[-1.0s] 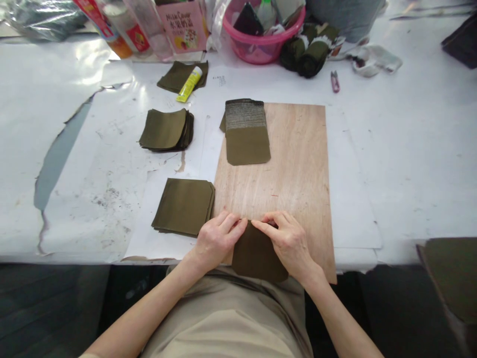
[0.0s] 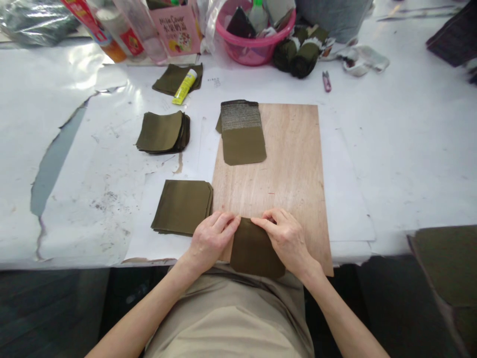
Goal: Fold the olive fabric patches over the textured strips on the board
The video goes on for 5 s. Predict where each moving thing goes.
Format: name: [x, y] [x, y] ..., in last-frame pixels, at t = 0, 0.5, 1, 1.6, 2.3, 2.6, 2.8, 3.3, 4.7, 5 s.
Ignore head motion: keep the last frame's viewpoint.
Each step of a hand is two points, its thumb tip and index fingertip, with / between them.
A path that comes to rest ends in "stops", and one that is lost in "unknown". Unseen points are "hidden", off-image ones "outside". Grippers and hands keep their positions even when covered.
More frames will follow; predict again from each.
left hand: [233, 226]/[240, 219] [241, 221]/[249, 215] [241, 220]/[249, 214] [239, 217]/[248, 213] [245, 229]/[254, 219] [245, 230]/[257, 221] [246, 231]/[257, 221] [248, 238]/[264, 228] [265, 250]/[279, 247] [260, 246]/[275, 241]
right hand: [266, 224]/[253, 221] [272, 231]/[262, 227] [275, 232]/[266, 227] [271, 237]/[267, 227] [271, 237]/[263, 229] [275, 243]/[267, 236] [276, 243]/[268, 235] [283, 250]/[276, 242] [291, 261]/[282, 251] [297, 265]/[283, 252]

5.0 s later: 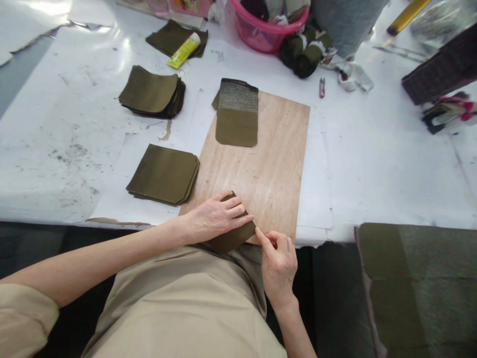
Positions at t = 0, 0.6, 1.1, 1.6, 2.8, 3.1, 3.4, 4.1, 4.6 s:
olive fabric patch: [230, 230] [226, 223] [222, 225] [198, 202] [171, 177] hidden hidden hidden hidden
stack of folded olive patches: [163, 174] [163, 174] [163, 174] [163, 174] [172, 180] [174, 178] [139, 158] [150, 156] [157, 158]
left hand: [237, 221]/[252, 218] [224, 199]/[232, 190] [226, 200]/[234, 192] [190, 182]/[194, 181] [154, 169]/[146, 151] [156, 169]/[150, 152] [130, 161]/[124, 142] [150, 163]/[157, 157] [148, 170]/[157, 166]
right hand: [267, 241]/[257, 229] [259, 232]/[259, 224] [245, 220]/[252, 230] unknown

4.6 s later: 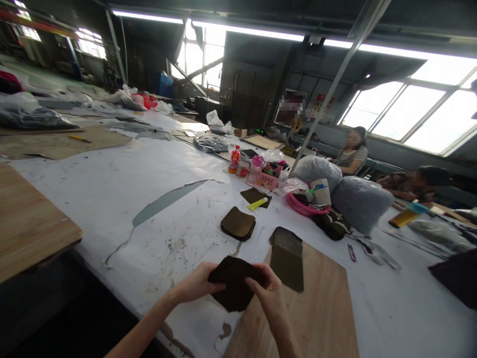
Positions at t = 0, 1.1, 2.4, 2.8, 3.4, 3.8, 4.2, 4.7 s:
stack of folded olive patches: [236, 282] [238, 230] [236, 222] stops
stack of olive patches with textured strips: [287, 258] [287, 258] [287, 258] [287, 257] [310, 264] [336, 324] outside outside
left hand: [223, 289]/[228, 286] [230, 223]/[227, 226] [266, 261]/[269, 262] [264, 261]/[268, 264] [274, 264]/[273, 246] [311, 312]/[305, 277] outside/[287, 316] outside/[293, 325]
right hand: [246, 278]/[248, 268] [248, 226]/[246, 230] [301, 240]/[300, 238] [300, 238]/[297, 239] [331, 254]/[328, 256] [378, 293]/[372, 294] [335, 324]/[335, 321] [348, 334]/[345, 332]

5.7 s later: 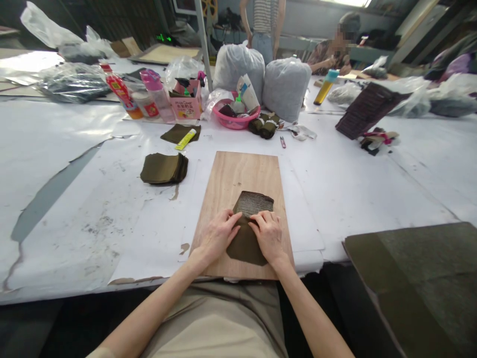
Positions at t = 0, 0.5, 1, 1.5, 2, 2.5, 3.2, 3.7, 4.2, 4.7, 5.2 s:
olive fabric patch: [247, 241] [246, 241] [245, 241] [247, 241] [249, 242] [250, 240] [246, 257] stops
left hand: [237, 227]/[241, 215] [242, 226]/[242, 215] [241, 226]/[239, 214] [243, 225]/[240, 225] [242, 226]/[242, 228] [240, 224]/[241, 223] [240, 235]/[242, 225] [239, 230]/[240, 225] [241, 226]/[240, 229] stops
right hand: [251, 223]/[251, 220] [247, 221]/[248, 221] [252, 226]/[247, 227] [251, 227]/[252, 222] [255, 227]/[261, 225] [268, 228]/[269, 230] [267, 245]/[269, 236] [255, 236]/[256, 236] [255, 236]/[255, 235] [258, 238]/[251, 233] [258, 238]/[249, 231]

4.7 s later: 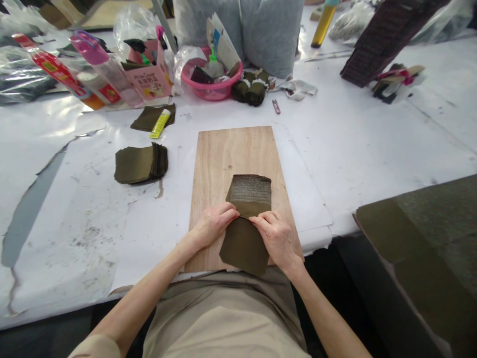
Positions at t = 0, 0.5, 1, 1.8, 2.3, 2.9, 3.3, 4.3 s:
left hand: [235, 218]/[237, 217] [230, 218]/[238, 217] [230, 219]/[238, 217] [232, 220]/[238, 217] [233, 220]/[237, 216] [229, 221]/[238, 216] [220, 220]/[229, 214] [236, 229]/[247, 219]

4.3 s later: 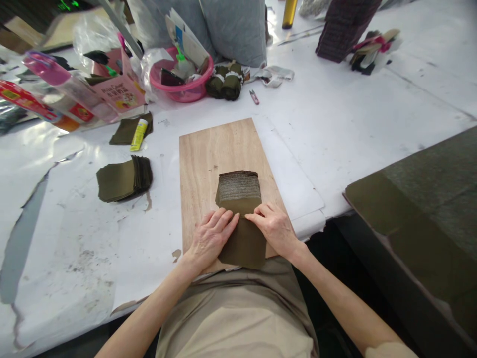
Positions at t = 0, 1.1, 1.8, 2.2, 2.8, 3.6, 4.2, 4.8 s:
olive fabric patch: [243, 240] [246, 241] [248, 243] [248, 243] [248, 243] [246, 246] [244, 249] [188, 223]
left hand: [229, 227]/[238, 216] [236, 228]/[248, 217] [242, 230]/[254, 217] [243, 229]/[257, 218] [244, 230]/[258, 218] [242, 223]/[247, 214] [250, 224]/[249, 223] [170, 220]/[170, 215]
right hand: [253, 220]/[246, 217] [263, 222]/[254, 218] [269, 223]/[261, 219] [270, 224]/[262, 219] [272, 227]/[261, 217] [257, 220]/[261, 221] [258, 223]/[260, 225] [245, 212]/[242, 211]

